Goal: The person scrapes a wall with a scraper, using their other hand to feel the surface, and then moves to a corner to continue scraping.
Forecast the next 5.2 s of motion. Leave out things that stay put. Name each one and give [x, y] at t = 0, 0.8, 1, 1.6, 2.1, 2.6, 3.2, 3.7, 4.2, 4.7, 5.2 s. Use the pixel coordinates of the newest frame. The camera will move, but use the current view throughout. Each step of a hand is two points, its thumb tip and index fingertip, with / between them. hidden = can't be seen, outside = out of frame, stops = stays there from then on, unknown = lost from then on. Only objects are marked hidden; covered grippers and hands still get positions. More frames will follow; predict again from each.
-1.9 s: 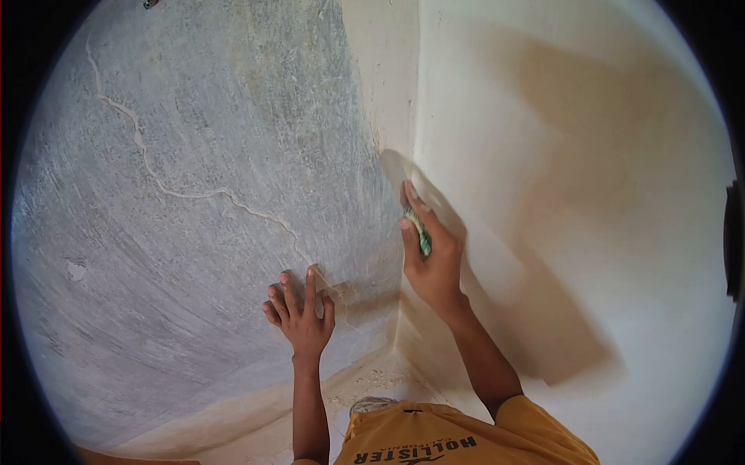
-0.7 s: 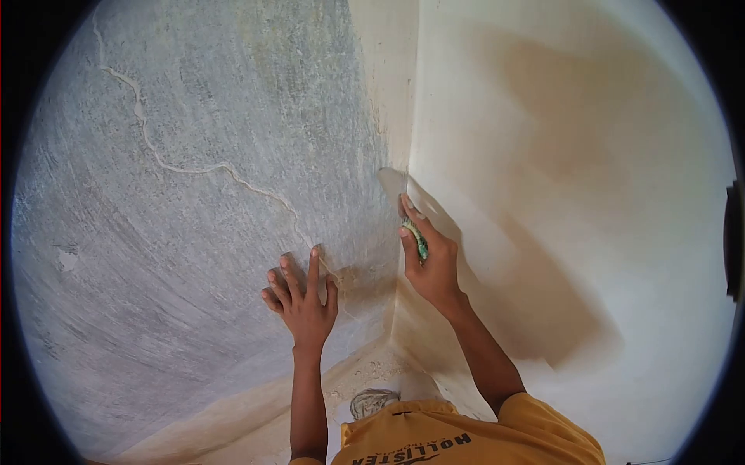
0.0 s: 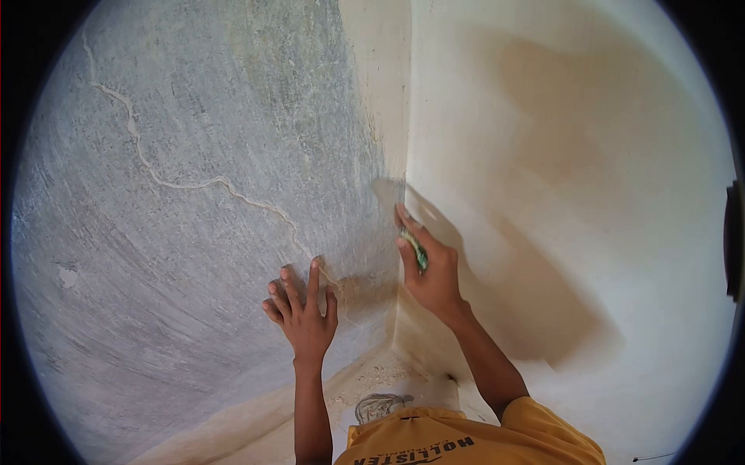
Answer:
metal scraper with green handle: [404, 231] [407, 226] [408, 221] [407, 223] [405, 238] [409, 199] [408, 226] [405, 226] [405, 213] [406, 220] [407, 222]
right hand: [404, 240]/[405, 207] [405, 238]/[408, 206] [404, 236]/[407, 202] [404, 237]/[407, 203] [404, 244]/[405, 213] [406, 220]/[408, 185] [406, 231]/[409, 198] stops

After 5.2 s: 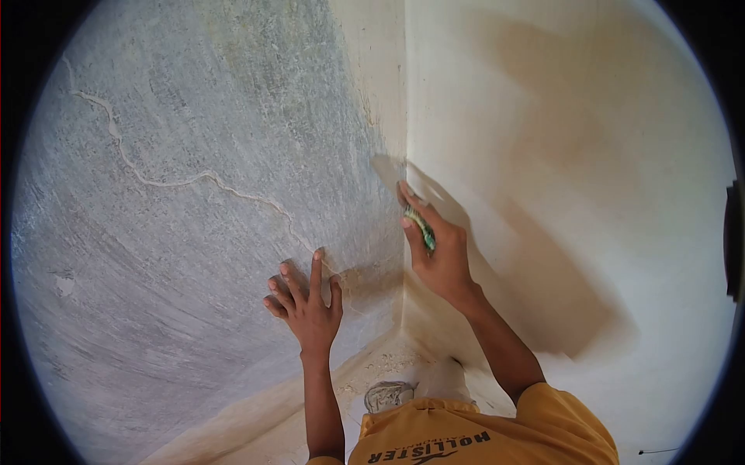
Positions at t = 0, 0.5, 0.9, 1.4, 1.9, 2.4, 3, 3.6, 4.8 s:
metal scraper with green handle: [409, 209] [409, 196] [405, 195] [406, 206] [408, 199] [410, 191] [409, 189] [410, 202] [412, 204]
right hand: [406, 221]/[408, 185] [406, 214]/[407, 177] [402, 214]/[404, 179] [402, 210]/[405, 174] [404, 210]/[405, 173] [407, 210]/[408, 172] [405, 205]/[407, 168] [406, 217]/[408, 180] [409, 218]/[413, 182]

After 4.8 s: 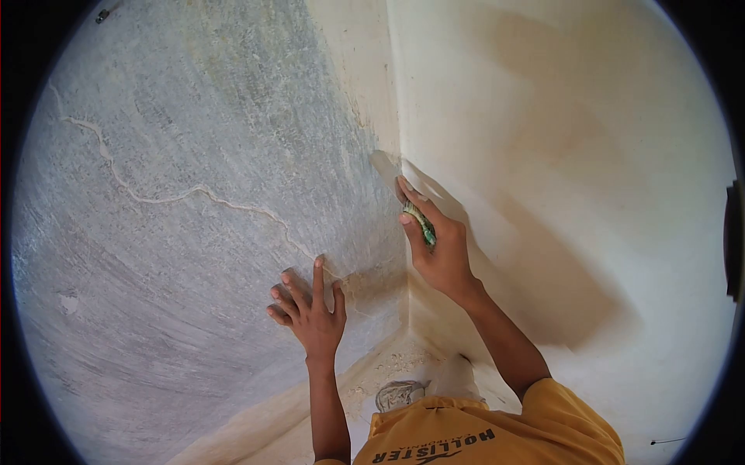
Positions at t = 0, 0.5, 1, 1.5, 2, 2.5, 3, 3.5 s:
metal scraper with green handle: [407, 205] [409, 204] [408, 219] [403, 196] [402, 208] [398, 180] [398, 219] [401, 228]
right hand: [406, 219]/[408, 182] [406, 220]/[406, 185] [407, 224]/[407, 187] [401, 213]/[402, 175] [401, 215]/[401, 176] [398, 203]/[395, 161] [396, 232]/[397, 197] [406, 240]/[405, 208]

